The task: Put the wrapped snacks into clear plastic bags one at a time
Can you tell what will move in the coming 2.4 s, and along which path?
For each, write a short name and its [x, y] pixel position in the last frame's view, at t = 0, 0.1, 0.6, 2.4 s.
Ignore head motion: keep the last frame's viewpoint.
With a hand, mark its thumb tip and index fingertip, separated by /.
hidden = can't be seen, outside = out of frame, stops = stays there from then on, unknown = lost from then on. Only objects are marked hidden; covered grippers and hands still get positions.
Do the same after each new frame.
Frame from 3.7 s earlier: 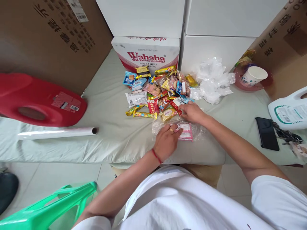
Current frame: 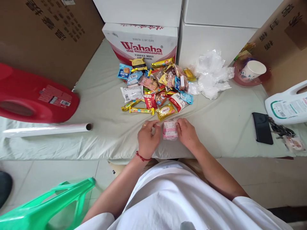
pink snack packet: [170, 130] [171, 130] [193, 130] [246, 78]
clear plastic wrap sheet: [170, 130] [171, 130] [192, 129] [245, 78]
left hand: [163, 127]/[163, 123] [165, 129]/[161, 125] [193, 148]/[203, 140] [142, 140]/[147, 136]
right hand: [177, 123]/[176, 126] [178, 125]/[176, 126] [207, 131]/[196, 134] [253, 75]/[249, 74]

